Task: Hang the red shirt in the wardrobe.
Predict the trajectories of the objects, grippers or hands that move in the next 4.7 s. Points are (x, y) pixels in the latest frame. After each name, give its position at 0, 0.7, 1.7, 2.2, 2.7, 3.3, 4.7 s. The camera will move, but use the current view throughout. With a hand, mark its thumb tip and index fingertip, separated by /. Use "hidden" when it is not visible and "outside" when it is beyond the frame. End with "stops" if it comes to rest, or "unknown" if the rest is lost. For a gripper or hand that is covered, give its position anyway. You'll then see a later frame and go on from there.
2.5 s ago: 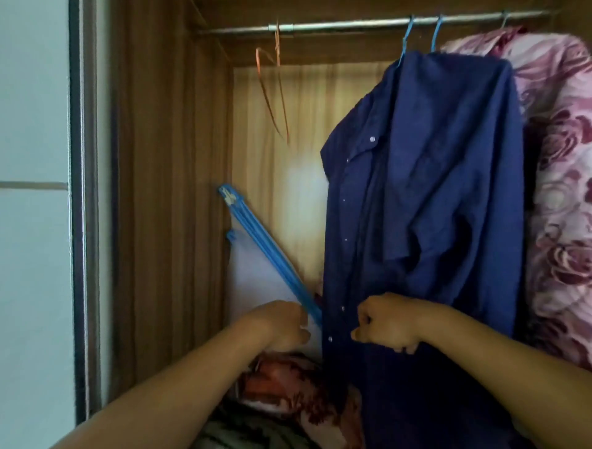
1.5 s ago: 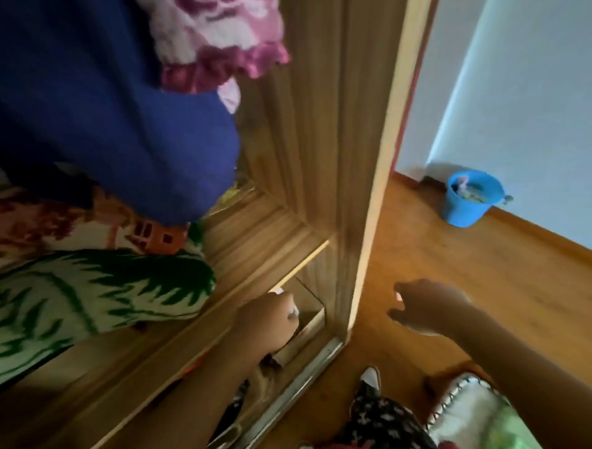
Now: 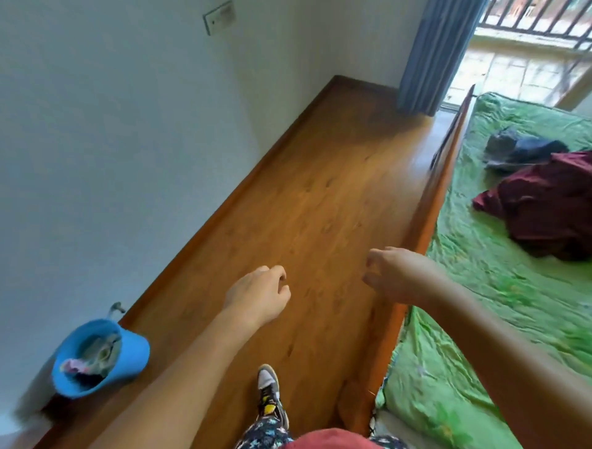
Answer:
red shirt: (550, 206) (550, 206) (550, 206) (550, 206) (550, 206) (550, 206) outside
left hand: (289, 280)/(286, 268) (296, 164)/(299, 157) (507, 87)/(508, 89) (533, 73)/(538, 77) (574, 107)/(574, 112) (524, 162)/(524, 170) outside
right hand: (361, 272)/(368, 269) (358, 187)/(372, 194) (542, 117)/(550, 129) (554, 93)/(559, 106) outside (525, 191)/(530, 199) (575, 159)/(583, 159)

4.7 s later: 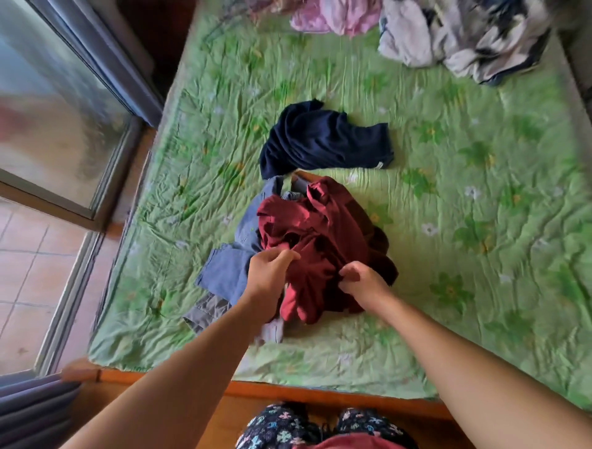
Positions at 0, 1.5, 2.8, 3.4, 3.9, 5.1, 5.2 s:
red shirt: (319, 245) (337, 212) (348, 176) (305, 175) (265, 150) (300, 206) (302, 204)
left hand: (298, 256)/(296, 266) (281, 138)/(283, 153) (304, 205)/(305, 202) outside unknown
right hand: (339, 288)/(339, 279) (347, 35)/(345, 37) outside (396, 1)/outside (274, 137)/(308, 125) (299, 48)/(291, 47) (300, 60)/(296, 51)

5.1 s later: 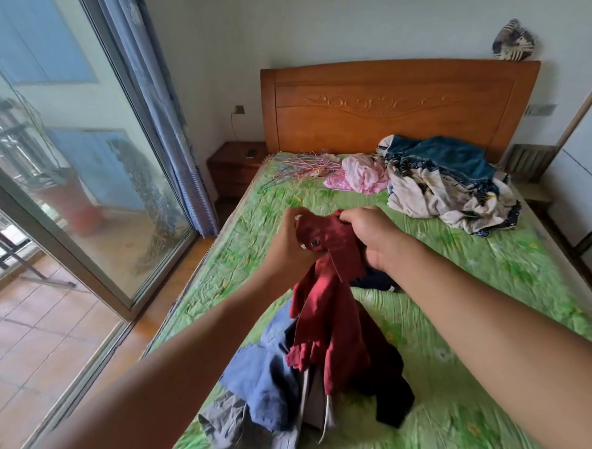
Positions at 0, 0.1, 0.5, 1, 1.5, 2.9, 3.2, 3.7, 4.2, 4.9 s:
red shirt: (328, 305) (330, 305) (320, 301) (296, 300) (292, 275) (314, 280) (307, 266) (356, 296) outside hidden
left hand: (329, 252)/(312, 218) (321, 240)/(321, 205) (298, 206)/(319, 197) (290, 193)/(297, 201) (235, 188)/(240, 186) (200, 210)/(204, 200) (211, 181)/(225, 173) (291, 224)/(294, 215) (506, 325)/(532, 330) unknown
right hand: (337, 223)/(334, 223) (338, 228)/(336, 225) (323, 218)/(323, 215) (313, 268)/(314, 269) (353, 221)/(348, 236) (394, 224)/(396, 205) (439, 193)/(426, 183) (534, 258)/(531, 252) outside unknown

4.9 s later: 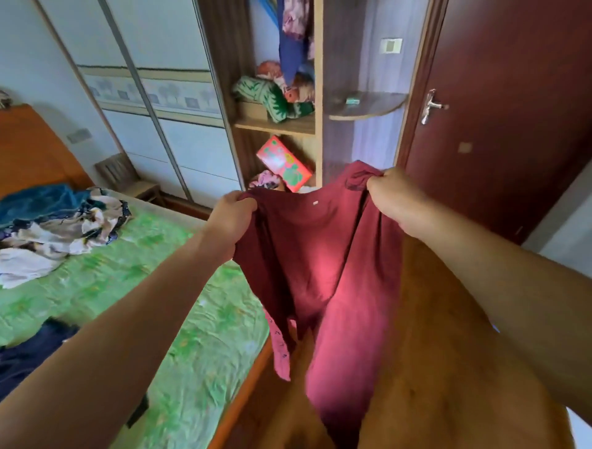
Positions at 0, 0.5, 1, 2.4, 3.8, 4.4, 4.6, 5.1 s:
red shirt: (328, 278) (357, 203) (330, 152) (285, 96) (236, 26) outside outside (253, 49)
left hand: (254, 208)/(263, 208) (313, 162)/(318, 163) (304, 137)/(305, 136) (262, 88)/(262, 86) (242, 8)/(244, 12) outside outside (255, 29)/(256, 34)
right hand: (370, 179)/(366, 190) (396, 162)/(394, 169) (365, 127)/(368, 132) (286, 87)/(287, 84) (278, 2)/(276, 6) outside outside (283, 30)/(282, 32)

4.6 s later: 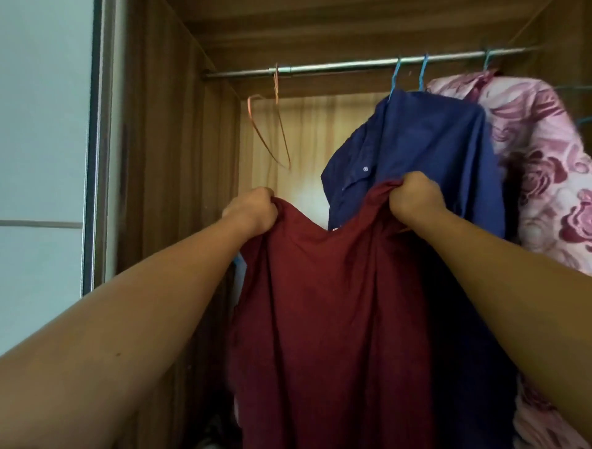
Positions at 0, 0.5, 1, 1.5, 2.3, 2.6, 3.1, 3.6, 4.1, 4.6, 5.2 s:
red shirt: (333, 324) outside outside (293, 436) stops
orange wire hanger: (270, 122) (270, 122) (270, 122) (270, 122) (275, 125) (280, 121) (283, 110) (277, 163) (268, 302) (304, 326) (313, 352)
left hand: (270, 204)/(272, 203) (274, 351)/(273, 358) (255, 447)/(253, 424) (258, 289)/(256, 284) (275, 86)/(252, 89) (262, 90)/(278, 88) (253, 86)/(273, 81) (254, 126)/(272, 129) (251, 238)/(272, 240) (263, 321)/(263, 335) (293, 354)/(282, 357)
right hand: (404, 192)/(402, 197) (350, 354)/(346, 358) outside/(323, 433) (306, 271)/(311, 273) (331, 160)/(334, 168) (351, 160)/(354, 171) (354, 166)/(355, 180) (322, 171)/(321, 182) (274, 263)/(268, 267) (299, 293)/(302, 308) (309, 350)/(301, 344)

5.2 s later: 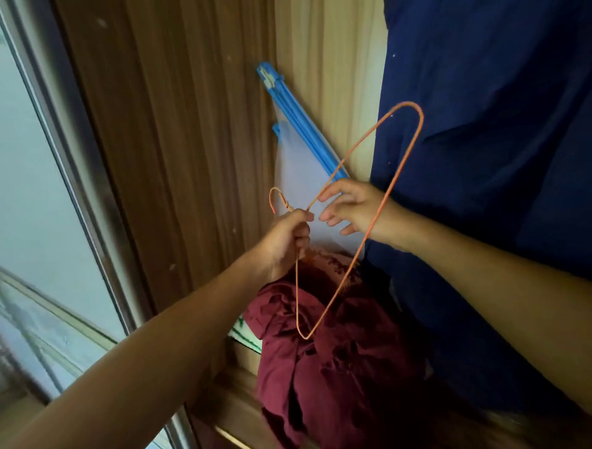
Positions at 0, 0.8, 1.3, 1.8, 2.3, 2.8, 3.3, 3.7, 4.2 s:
red shirt: (333, 366) (322, 326) (322, 299) (340, 274) (345, 278) (331, 295) (339, 307) (353, 309) (304, 251)
orange wire hanger: (347, 222) (344, 214) (328, 175) (332, 219) (336, 231) (324, 244) (331, 241) (343, 241) (327, 184)
left hand: (315, 218)/(304, 220) (303, 207)/(303, 222) (288, 180)/(291, 202) (292, 211)/(284, 231) (303, 215)/(292, 239) (319, 200)/(311, 227) (298, 249)/(306, 253) (306, 249)/(303, 255) (336, 167)/(336, 163)
right hand: (332, 214)/(322, 207) (372, 221)/(363, 225) (364, 163)/(363, 169) (425, 115)/(402, 122) (412, 123)/(400, 131) (348, 205)/(362, 199) (372, 194)/(376, 204) (395, 196)/(401, 210) (370, 161)/(369, 175)

